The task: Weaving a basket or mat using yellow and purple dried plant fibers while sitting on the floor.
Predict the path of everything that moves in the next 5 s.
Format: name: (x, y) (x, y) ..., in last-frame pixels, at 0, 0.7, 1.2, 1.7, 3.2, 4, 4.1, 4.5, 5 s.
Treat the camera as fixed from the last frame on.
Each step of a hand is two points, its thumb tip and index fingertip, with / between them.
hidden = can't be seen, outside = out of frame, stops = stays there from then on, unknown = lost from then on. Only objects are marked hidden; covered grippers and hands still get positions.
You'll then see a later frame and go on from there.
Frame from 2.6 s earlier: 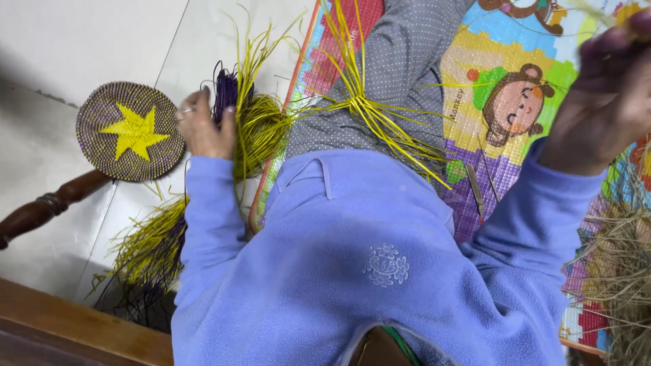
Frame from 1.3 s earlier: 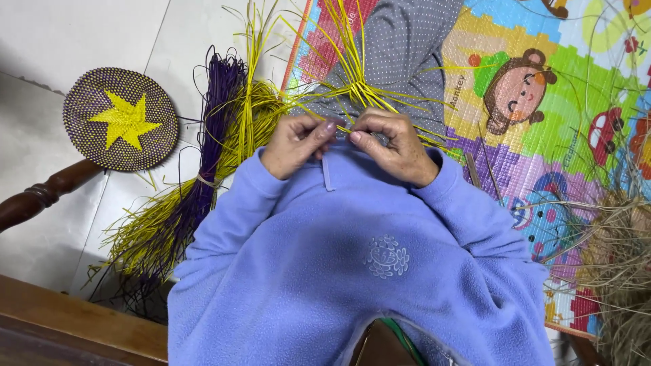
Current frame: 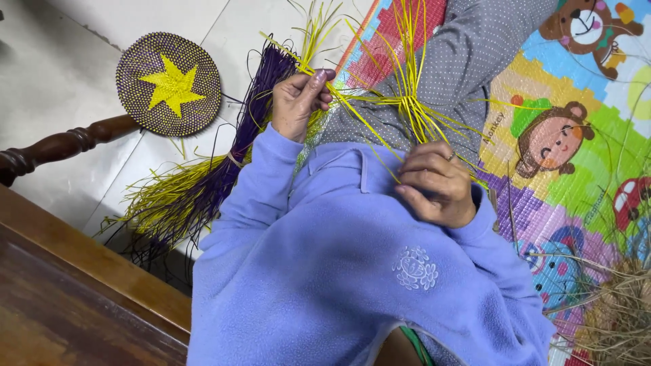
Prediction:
small bunch of yellow fibers: (306, 56) (306, 56) (311, 76) (289, 49) (402, 132) (331, 92) (312, 96) stops
single yellow fiber strand: (361, 121) (301, 59) hidden hidden hidden hidden hidden hidden hidden
single yellow fiber strand: hidden hidden hidden hidden (451, 102) (499, 79) (508, 80) (552, 89) (459, 152)
left hand: (321, 76)/(328, 78) (301, 56)/(310, 49) (304, 65)/(299, 64) (286, 63)/(283, 59) (346, 127)/(344, 125) (286, 90)/(285, 92) (277, 96)/(276, 97) (268, 97)/(264, 95) (442, 149)/(448, 144)
right hand: (399, 183)/(401, 179) (446, 161)/(448, 155) (544, 202)/(549, 202) (593, 192)/(595, 189) (504, 104)/(501, 104) (586, 76)/(591, 77) (599, 77)/(604, 77) (642, 98)/(650, 98) (452, 152)/(452, 148)

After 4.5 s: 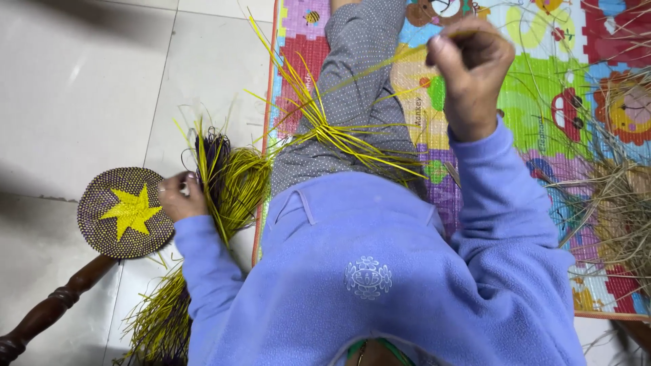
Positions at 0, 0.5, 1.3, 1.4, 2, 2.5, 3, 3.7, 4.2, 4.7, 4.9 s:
single yellow fiber strand: (371, 69) (334, 149) (371, 123) (381, 124) (369, 133) (345, 139) (318, 166) (318, 154) (180, 150) (351, 163) (350, 168)
left hand: (191, 175)/(189, 175) (321, 153)/(322, 147) (250, 116)/(249, 119) (247, 117)/(245, 119) (309, 134)/(310, 129) (311, 148)/(310, 146) (279, 129)/(286, 134) (253, 126)/(260, 129) (205, 131)/(178, 108) (308, 134)/(303, 132) (308, 136)/(305, 133)
right hand: (431, 46)/(436, 43) (328, 152)/(326, 148) (484, 114)/(491, 114) (510, 112)/(515, 111) (346, 137)/(342, 128) (357, 144)/(361, 154) (361, 206)/(361, 205) (388, 186)/(391, 181) (379, 82)/(375, 76) (333, 127)/(330, 128) (328, 129)/(327, 130)

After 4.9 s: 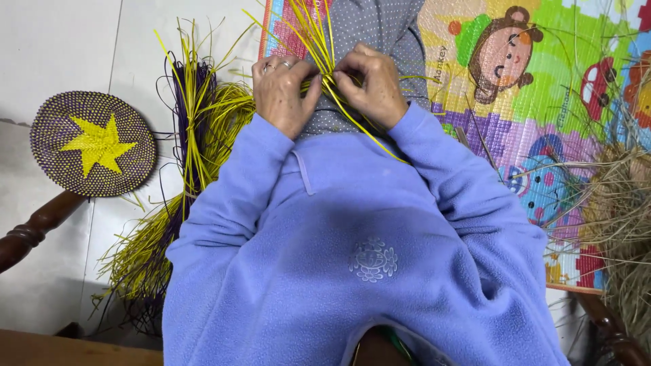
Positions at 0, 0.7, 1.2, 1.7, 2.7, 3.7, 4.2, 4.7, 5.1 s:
left hand: (316, 79)/(312, 75) (141, 60)/(142, 62) (307, 69)/(296, 67) (313, 79)/(313, 77) (315, 90)/(315, 91) (317, 89)/(316, 89) (319, 88)/(321, 88) (324, 94)/(319, 92) (319, 80)/(321, 78)
right hand: (342, 74)/(341, 74) (361, 66)/(360, 70) (345, 66)/(344, 68) (339, 70)/(339, 70) (334, 94)/(330, 81) (332, 84)/(333, 77) (330, 98)/(326, 93) (330, 80)/(328, 80) (332, 73)/(331, 69)

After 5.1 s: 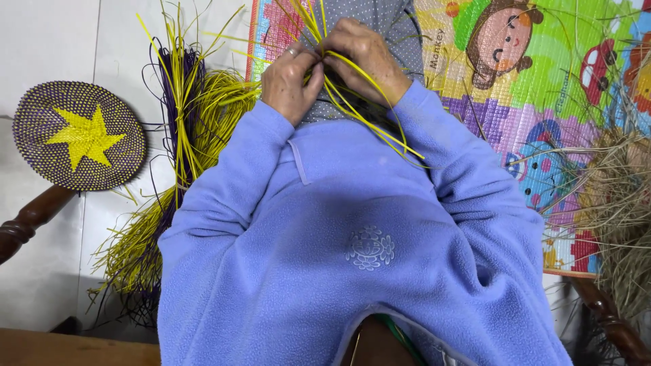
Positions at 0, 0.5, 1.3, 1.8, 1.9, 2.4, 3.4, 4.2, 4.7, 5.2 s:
yellow fiber weaving with radiating strands: (321, 61) (324, 72) (328, 66) (330, 69) (332, 72) (340, 69) stops
small bunch of yellow fibers: (180, 109) (180, 109) (180, 109) (180, 109) (180, 109) (180, 109) (192, 88) (209, 88) (209, 88) (219, 91)
single yellow fiber strand: hidden hidden hidden hidden hidden hidden (252, 74) (266, 8) outside (319, 27)
left hand: (313, 66)/(315, 63) (316, 69)/(315, 71) (318, 64)/(319, 62) (320, 57)/(315, 79) (319, 55)/(314, 81) (280, 36)/(293, 41) (183, 71)/(188, 73) (208, 95)/(207, 90) (203, 97)/(201, 90) (204, 93)/(206, 89)
right hand: (326, 58)/(325, 53) (331, 79)/(323, 76) (343, 98)/(346, 100) (330, 93)/(346, 34) (345, 86)/(347, 41) (393, 114)/(371, 40) (298, 105)/(281, 82) outside outside unknown

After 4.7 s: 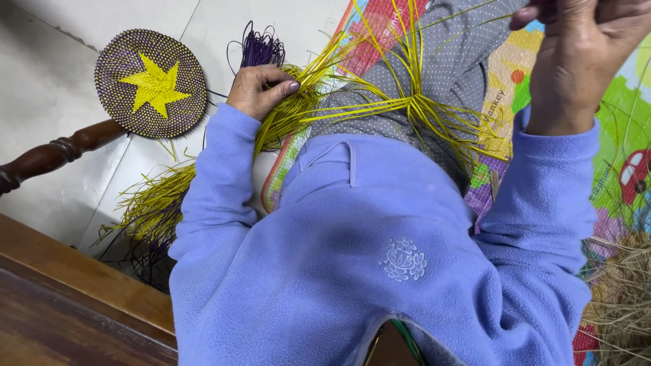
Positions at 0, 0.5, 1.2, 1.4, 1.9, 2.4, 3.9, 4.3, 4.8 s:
yellow fiber weaving with radiating strands: (416, 101) (416, 101) (416, 101) (416, 101) (416, 101) (416, 101) (394, 108) (395, 104) (398, 101)
small bunch of yellow fibers: (300, 83) (309, 88) (331, 82) stops
single yellow fiber strand: (488, 20) (432, 59) (366, 103) (373, 98) (401, 85) (408, 88) hidden hidden hidden
left hand: (294, 89)/(293, 83) (296, 86)/(298, 84) (340, 107)/(342, 103) (339, 99)/(340, 95) (327, 91)/(328, 86) (287, 77)/(294, 80) (385, 105)/(386, 104) (387, 104)/(388, 102) (391, 102)/(391, 98)

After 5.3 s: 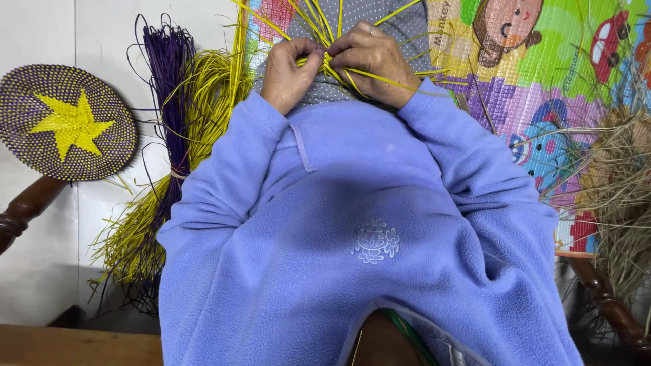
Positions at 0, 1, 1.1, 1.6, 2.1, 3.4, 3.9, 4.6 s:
yellow fiber weaving with radiating strands: (328, 61) (330, 53) (330, 52) (329, 40) (331, 49) (327, 50) (320, 59) (322, 67)
left hand: (318, 56)/(321, 56) (313, 54)/(316, 54) (313, 52)/(315, 54) (315, 48)/(315, 43) (325, 57)/(317, 51) (311, 41)/(314, 52) (294, 68)/(306, 58) (308, 71)/(302, 79)
right hand: (334, 67)/(335, 66) (340, 76)/(341, 76) (340, 82)/(345, 83) (344, 79)/(344, 45) (340, 70)/(341, 67) (342, 52)/(341, 38) (339, 69)/(332, 50) (333, 76)/(331, 67)

